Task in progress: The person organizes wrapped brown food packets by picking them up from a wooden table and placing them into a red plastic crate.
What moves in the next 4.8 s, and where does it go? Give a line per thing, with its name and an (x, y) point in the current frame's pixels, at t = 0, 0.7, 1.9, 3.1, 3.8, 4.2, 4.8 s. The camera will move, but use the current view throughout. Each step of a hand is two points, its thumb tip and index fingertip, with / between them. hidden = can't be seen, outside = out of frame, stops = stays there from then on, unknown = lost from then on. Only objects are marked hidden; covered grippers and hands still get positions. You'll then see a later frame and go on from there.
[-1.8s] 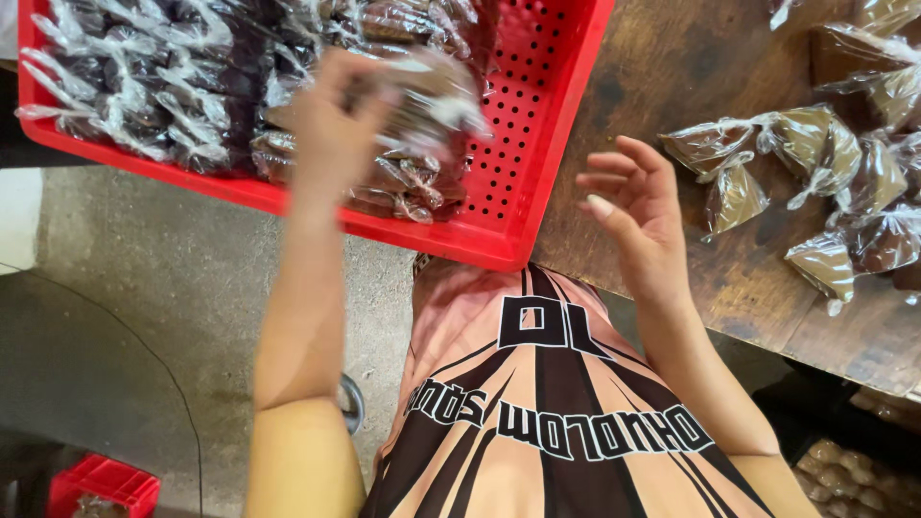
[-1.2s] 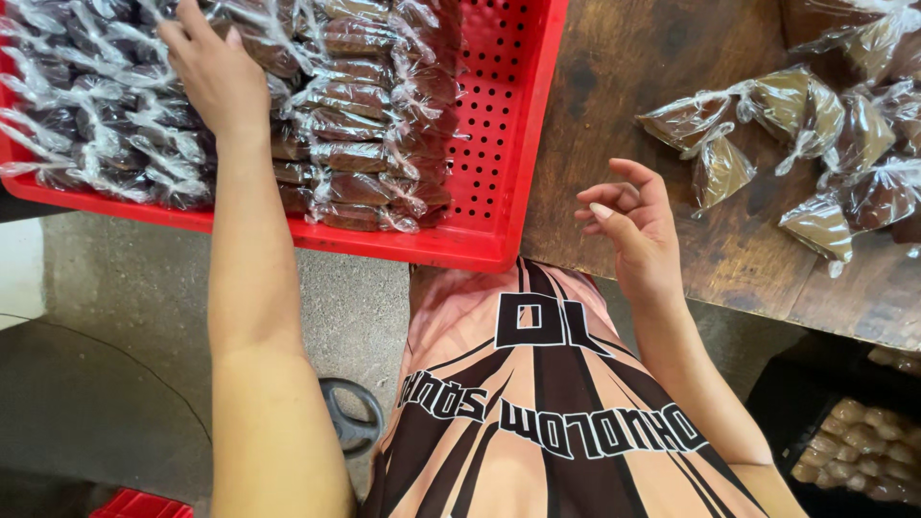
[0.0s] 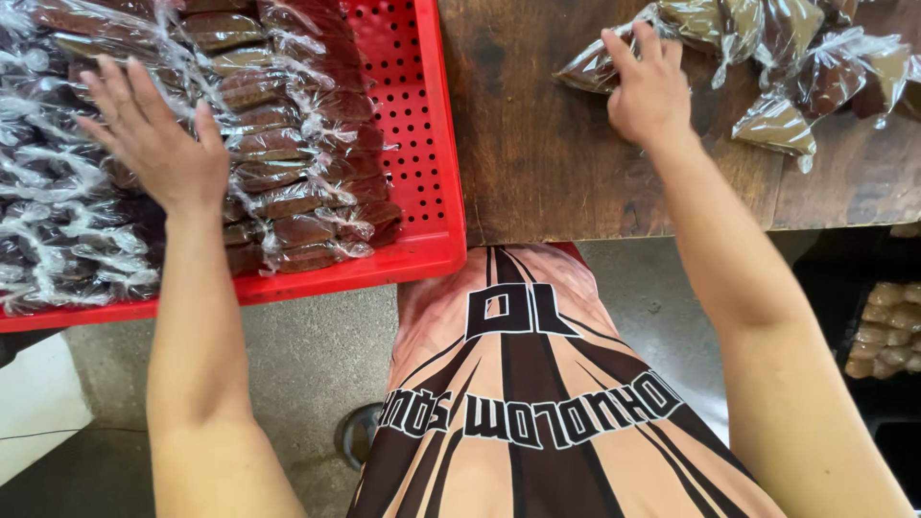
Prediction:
wrapped brown triangular packet: (596, 66) (584, 75) (595, 125) (586, 151) (613, 146) (254, 149) (187, 186)
wrapped brown triangular packet: hidden (674, 100) (627, 109) (600, 135) (622, 135) (241, 129) (167, 164)
wrapped olive-brown triangular packet: (774, 127) (774, 127) (774, 127) (774, 127) (780, 103) (788, 114) (695, 65)
left hand: (205, 118)/(145, 65) (588, 97)/(573, 41) (577, 140)/(595, 93) (582, 155)/(588, 100) (596, 139)/(607, 106) (247, 151)/(208, 109) (199, 180)/(125, 154)
right hand: (618, 92)/(614, 36) (596, 129)/(601, 103) (619, 124)/(627, 103) (613, 138)/(606, 140) (759, 148)/(774, 104) (783, 127)/(800, 97) (715, 91)/(730, 42)

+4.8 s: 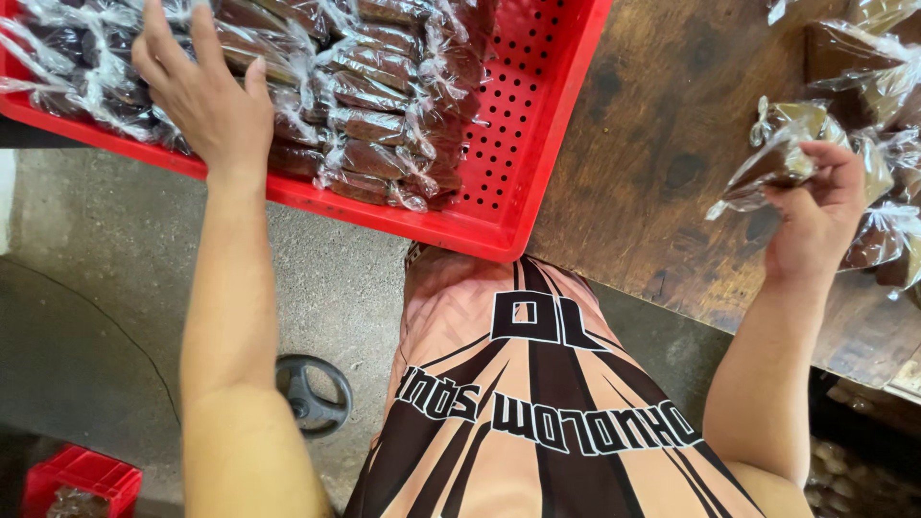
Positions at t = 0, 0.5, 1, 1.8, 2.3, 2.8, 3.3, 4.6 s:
wrapped olive-brown triangular packet: (770, 165) (703, 181) (502, 232) (259, 118) (258, 106) (269, 106) (265, 92) hidden
wrapped olive-brown triangular packet: (806, 124) (806, 124) (806, 124) (806, 124) (806, 124) (795, 134) (694, 153) (741, 191)
left hand: (267, 72)/(208, 11) (313, 95)/(278, 28) (507, 234)/(507, 190) (247, 111)/(211, 92) (260, 100)/(209, 71) (261, 101)/(204, 50) (255, 82)/(223, 40) (449, 149)/(417, 130)
right hand: (776, 194)/(810, 158) (712, 203)/(736, 162) (536, 236)/(528, 208) (650, 186)/(651, 173) (720, 183)/(733, 170) (798, 126)/(854, 104) (680, 170)/(724, 138) (656, 164)/(655, 146)

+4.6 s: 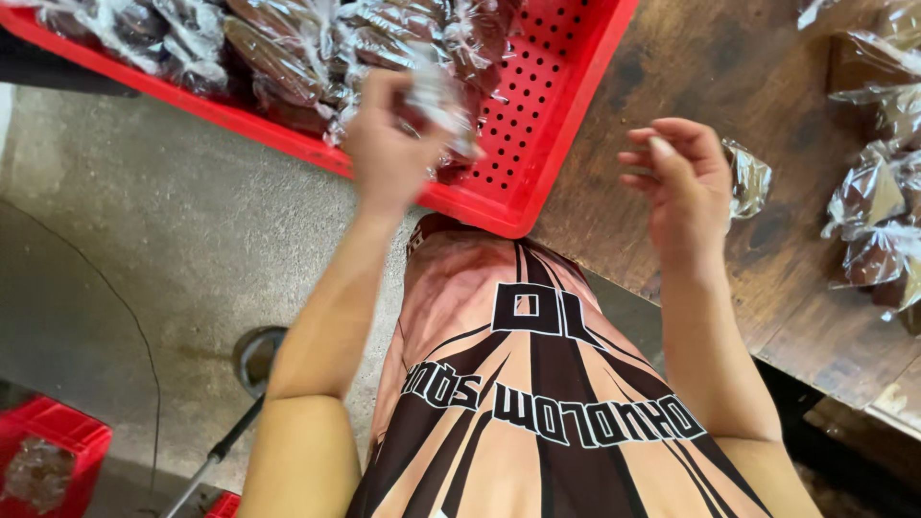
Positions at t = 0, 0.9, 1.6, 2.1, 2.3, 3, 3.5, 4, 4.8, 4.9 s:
wrapped olive-brown triangular packet: (744, 180) (732, 176) (714, 172) (723, 178) (735, 177) (731, 188) (756, 206) (727, 219) (737, 228) (734, 225)
wrapped dark brown packet: hidden hidden outside outside outside outside outside outside (840, 266) (835, 263)
right hand: (661, 147)/(662, 129) (735, 183)/(795, 158) (704, 202)/(729, 190) (706, 208)/(738, 199) (706, 225)/(734, 217) (733, 308)/(745, 306) (904, 333)/outside (882, 347)/(911, 341) (889, 291)/outside (893, 293)/outside

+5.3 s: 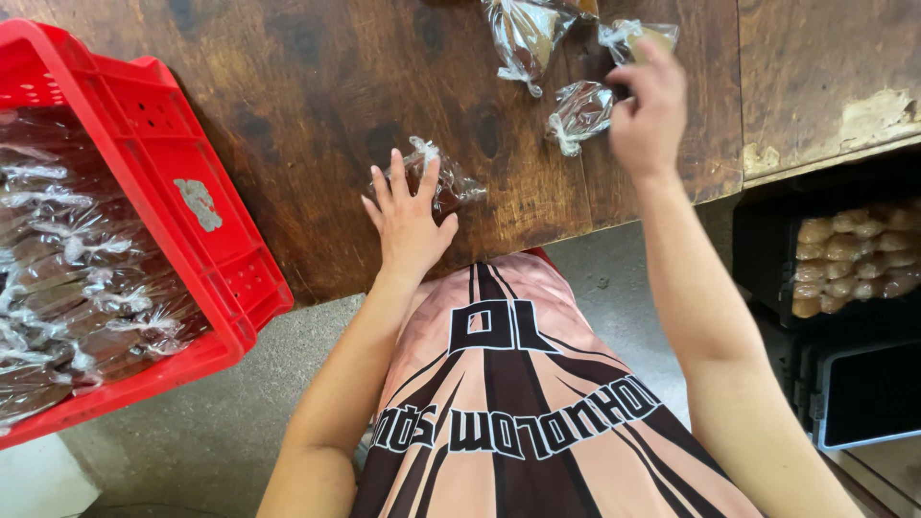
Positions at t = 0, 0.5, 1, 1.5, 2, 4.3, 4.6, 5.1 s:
wrapped olive-brown triangular packet: (410, 180) (406, 176) (411, 180) (135, 159) outside hidden hidden hidden
wrapped dark brown packet: (446, 181) (447, 182) (430, 192) (81, 198) outside hidden hidden hidden
wrapped reddish-brown packet: (583, 111) (583, 111) (569, 104) (579, 97) (265, 149) hidden hidden hidden
wrapped olive-brown triangular packet: (645, 42) (673, 53) (602, 95) (619, 73) (342, 77) hidden hidden hidden
wrapped olive-brown triangular packet: hidden hidden hidden hidden hidden outside outside (391, 122)
wrapped dark brown packet: hidden hidden hidden hidden hidden hidden outside (416, 45)
wrapped olive-brown triangular packet: hidden hidden hidden hidden hidden outside (306, 47) (353, 183)
wrapped olive-brown triangular packet: hidden hidden hidden hidden hidden hidden (356, 49) (432, 203)
wrapped reddish-brown packet: hidden hidden hidden hidden hidden (366, 31) (389, 109) (472, 227)
wrapped olive-brown triangular packet: hidden hidden hidden hidden hidden (432, 22) (452, 94) (521, 167)
left hand: (455, 222)/(440, 162) (450, 216)/(450, 161) (440, 219)/(446, 176) (130, 220)/(50, 177) outside outside (364, 70)/(333, 29) (410, 187)/(378, 143)
right hand: (623, 102)/(612, 77) (657, 75)/(686, 40) (552, 120)/(606, 71) (565, 124)/(585, 73) (271, 187)/(241, 154) unknown

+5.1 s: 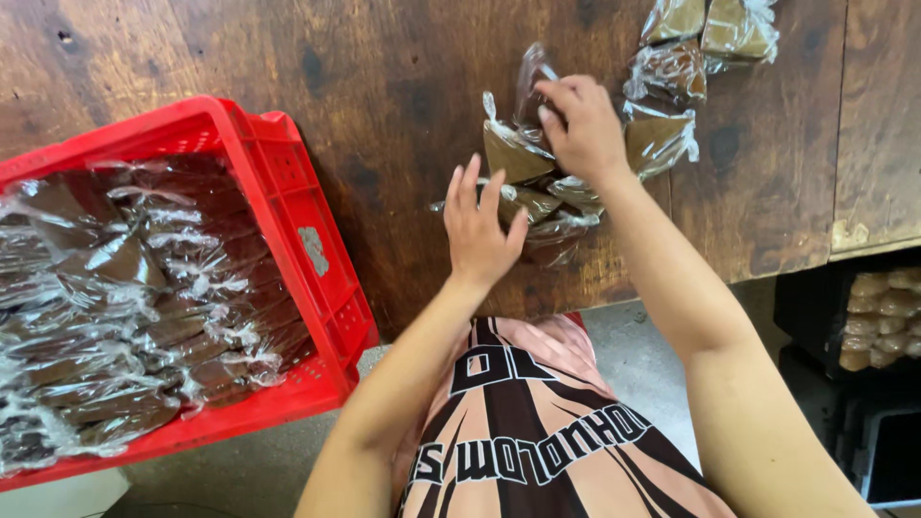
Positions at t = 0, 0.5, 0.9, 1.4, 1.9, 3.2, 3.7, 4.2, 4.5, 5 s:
wrapped olive-brown triangular packet: (512, 151) (530, 188) (472, 191) (473, 174) (481, 127) (494, 140) (228, 293) (216, 300) (231, 289) (231, 289)
wrapped dark brown packet: (538, 122) (569, 164) (569, 164) (572, 159) (587, 116) (589, 74) (576, 83) (384, 282) (267, 372) (265, 347)
wrapped dark brown packet: (535, 79) (582, 66) (519, 108) (503, 144) (520, 122) (506, 158) (223, 297) hidden hidden hidden
wrapped olive-brown triangular packet: (468, 209) (481, 227) (490, 242) stops
wrapped olive-brown triangular packet: (658, 142) (658, 142) (658, 142) (658, 142) (667, 158) hidden hidden hidden hidden hidden
left hand: (522, 212)/(500, 171) (532, 211)/(519, 169) (450, 196)/(466, 179) (476, 180)/(445, 170) (536, 142)/(491, 102) (508, 203)/(471, 157) (244, 323)/(186, 310) (202, 334)/(146, 325) (160, 389)/(119, 378) (254, 407)/(200, 385)
right hand: (543, 113)/(541, 86) (613, 99)/(595, 47) (534, 130)/(533, 89) (593, 185)/(596, 144) (681, 178)/(663, 141) (575, 97)/(577, 33) (569, 109)/(580, 50) (399, 332)/(332, 285) (263, 426)/(201, 403) (277, 396)/(252, 372)

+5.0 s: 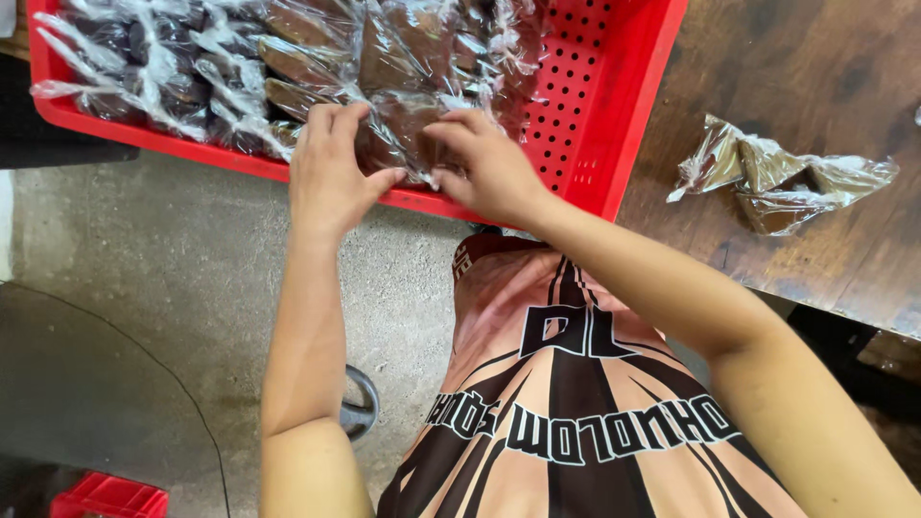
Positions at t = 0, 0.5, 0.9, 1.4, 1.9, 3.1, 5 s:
red plastic crate: (353, 86) (353, 86) (353, 86) (353, 86) (353, 86) (408, 29) outside
wrapped olive-brown triangular packet: (709, 161) (709, 161) (709, 161) (709, 161) (709, 161) (915, 192) hidden
wrapped olive-brown triangular packet: (770, 163) (770, 163) (770, 163) (770, 163) (770, 163) outside hidden
wrapped reddish-brown packet: (781, 210) (781, 210) (781, 210) (781, 210) (781, 210) outside hidden
wrapped olive-brown triangular packet: (852, 177) (852, 177) (852, 177) (852, 177) (852, 177) outside hidden
left hand: (399, 179)/(369, 110) (528, 94)/(526, 40) outside (544, 79)/(552, 46) (576, 90)/(571, 61) (613, 124)/(585, 98) outside
right hand: (438, 182)/(431, 137) (481, 224)/(477, 195) (499, 224)/(505, 191) (512, 224)/(512, 199) (690, 171)/(748, 137) (915, 201)/outside (792, 40)/outside

